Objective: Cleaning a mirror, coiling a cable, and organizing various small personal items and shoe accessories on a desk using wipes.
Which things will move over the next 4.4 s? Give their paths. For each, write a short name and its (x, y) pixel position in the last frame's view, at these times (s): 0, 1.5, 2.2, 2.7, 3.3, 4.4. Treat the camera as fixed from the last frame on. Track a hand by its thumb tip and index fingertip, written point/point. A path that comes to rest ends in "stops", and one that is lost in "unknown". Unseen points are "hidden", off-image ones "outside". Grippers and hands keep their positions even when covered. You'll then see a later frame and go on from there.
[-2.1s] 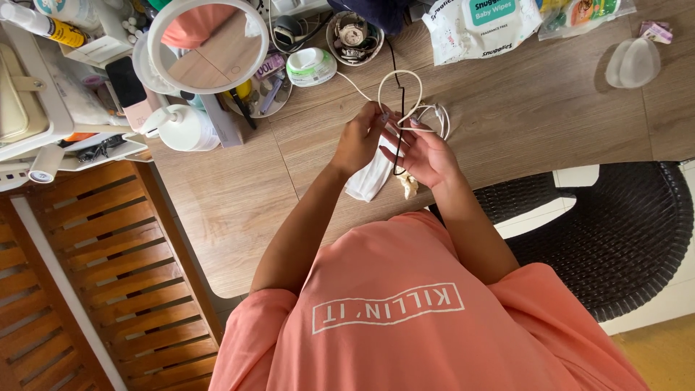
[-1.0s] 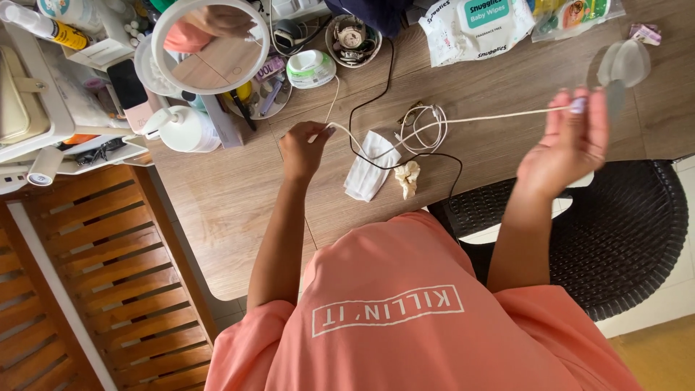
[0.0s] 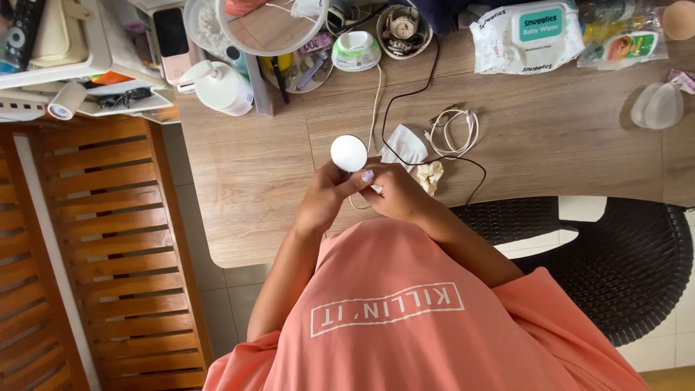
white round wireless charger with cord: (349, 153) (272, 171) (336, 157) (313, 110) (341, 79) (314, 96)
left hand: (377, 173)/(371, 158) (285, 174)/(270, 154) (336, 125)/(352, 130) (335, 132)/(333, 126) (346, 92)/(348, 89) (309, 73)/(323, 54)
right hand: (355, 175)/(355, 186) (419, 98)/(412, 92) (367, 193)/(350, 189) (355, 145)/(345, 111) (372, 80)/(368, 71) (383, 112)/(379, 91)

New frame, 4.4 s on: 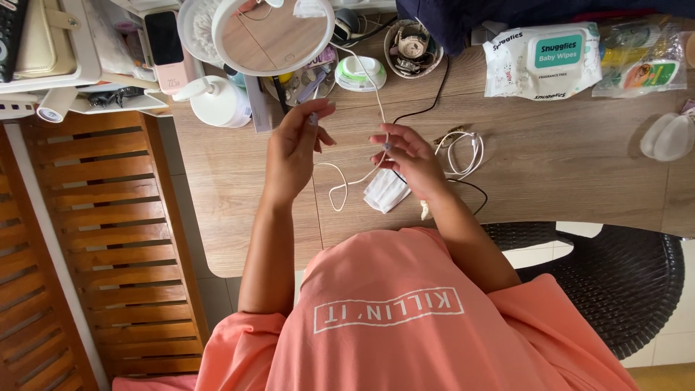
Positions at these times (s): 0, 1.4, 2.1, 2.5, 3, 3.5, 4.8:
white round wireless charger with cord: (315, 136) (348, 87) (346, 73) (353, 64) (364, 41) (352, 29) (352, 15)
left hand: (310, 120)/(326, 101) (354, 54)/(366, 45) (350, 48)/(363, 49) (350, 62)/(362, 57) (362, 62)/(370, 52) (354, 57)/(354, 41) (343, 114)/(347, 102)
right hand: (387, 148)/(383, 125) (343, 117)/(370, 61) (376, 100)/(371, 92) (411, 84)/(409, 73) (379, 33)/(374, 24) (363, 23)/(366, 17) (377, 63)/(372, 44)

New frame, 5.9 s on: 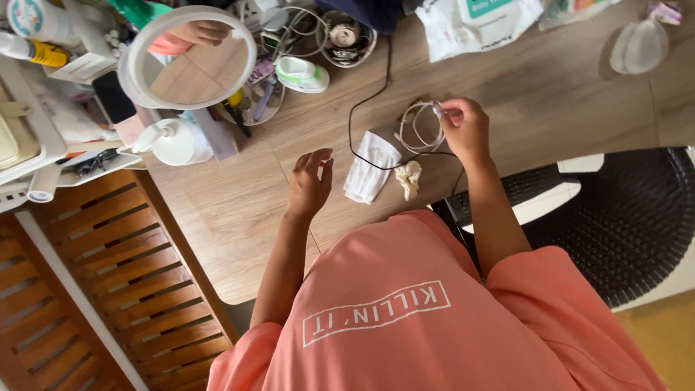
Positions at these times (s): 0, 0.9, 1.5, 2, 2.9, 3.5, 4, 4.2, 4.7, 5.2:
white USB cable: (421, 126) (436, 192) (274, 329) (252, 366) outside outside outside outside outside outside
left hand: (329, 162)/(330, 151) (351, 190)/(351, 180) (277, 196)/(289, 193) (167, 245)/(180, 237) (241, 211)/(277, 197) (255, 236)/(270, 231) (229, 225)/(240, 205) (219, 233)/(223, 222) (274, 220)/(288, 209) (252, 236)/(272, 216)
right hand: (441, 113)/(443, 103) (441, 132)/(447, 131) (365, 175)/(367, 172) (425, 115)/(428, 123) (291, 261)/(282, 263) (319, 192)/(331, 190) (283, 249)/(279, 249) (305, 239)/(300, 238) (278, 227)/(290, 226) (306, 204)/(315, 197)

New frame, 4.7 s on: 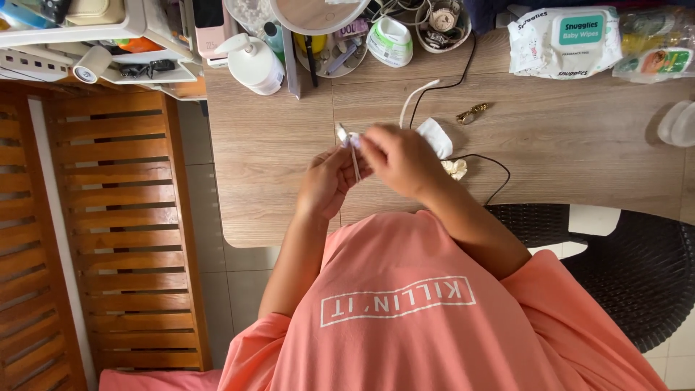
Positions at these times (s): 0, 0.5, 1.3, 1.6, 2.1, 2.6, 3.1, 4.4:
white USB cable: (354, 154) (350, 166) (337, 139) (353, 170) (358, 173) (380, 141) (364, 153) (388, 137)
left hand: (348, 146)/(363, 142) (326, 150)/(350, 140) (316, 131)/(334, 114) (344, 153)/(361, 156) (361, 151)/(367, 154) (329, 161)/(335, 149) (333, 147)/(335, 144) (356, 215)/(360, 199)
right hand: (361, 146)/(369, 151) (380, 144)/(389, 142) (359, 172)/(356, 164) (368, 148)/(365, 125) (366, 160)/(364, 146) (401, 131)/(394, 129) (384, 145)/(376, 151) (405, 117)/(399, 110)

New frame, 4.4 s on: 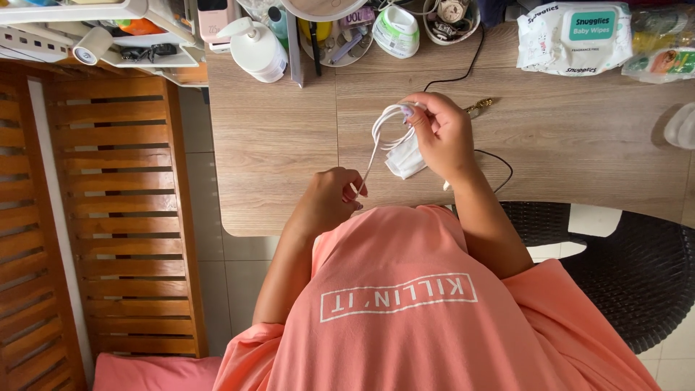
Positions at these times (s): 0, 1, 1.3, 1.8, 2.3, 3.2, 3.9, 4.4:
white USB cable: (392, 128) (374, 121) (372, 118) (360, 124) (361, 125) (376, 131) (365, 132) (400, 94)
left hand: (356, 207)/(361, 191) (358, 143)/(348, 146) (366, 144)/(350, 123) (371, 144)/(357, 121) (346, 129)/(355, 128) (367, 143)/(367, 135) (354, 127)/(354, 115) (389, 78)/(386, 69)
right hand: (410, 107)/(404, 100) (403, 110)/(396, 103) (401, 111)/(406, 92) (372, 137)/(385, 119) (386, 119)/(395, 119) (416, 106)/(421, 108) (390, 127)/(395, 123) (428, 84)/(431, 78)

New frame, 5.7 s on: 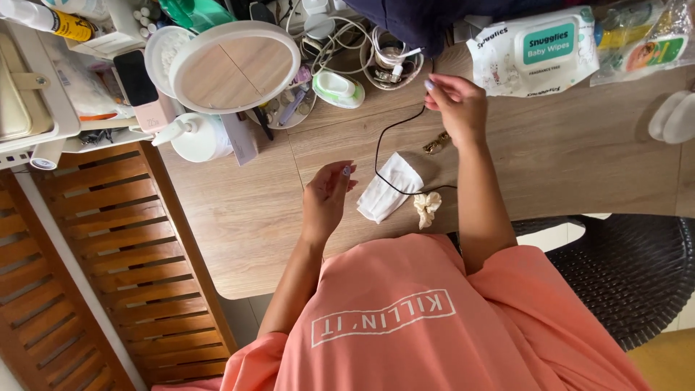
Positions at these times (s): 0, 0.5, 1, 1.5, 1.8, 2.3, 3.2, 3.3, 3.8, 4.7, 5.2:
thin black cable: (377, 168) (377, 168) (377, 168) (377, 168) (377, 168) (377, 168) (377, 168) (377, 168) (399, 200) (352, 338) (335, 325)
small gold wristwatch: (437, 142) (436, 146) (431, 146) (411, 98) (405, 71) (388, 76) (388, 76) (388, 76) hidden hidden hidden
left hand: (346, 171)/(350, 163) (374, 205)/(379, 195) (352, 229)/(357, 218) (350, 214)/(356, 206) (353, 189)/(357, 182) (362, 182)/(364, 175) (367, 203)/(369, 193) (373, 208)/(376, 199) (381, 226)/(382, 215) (338, 245)/(366, 248) (269, 308)/(291, 310)
right hand: (427, 85)/(433, 77) (437, 163)/(432, 141) (422, 157)/(431, 148) (410, 86)/(413, 80) (411, 60)/(417, 55) (414, 62)/(419, 53) (435, 148)/(439, 141) (449, 182)/(448, 176) (453, 205)/(453, 201) (399, 366)/(391, 360) (420, 293)/(415, 295)

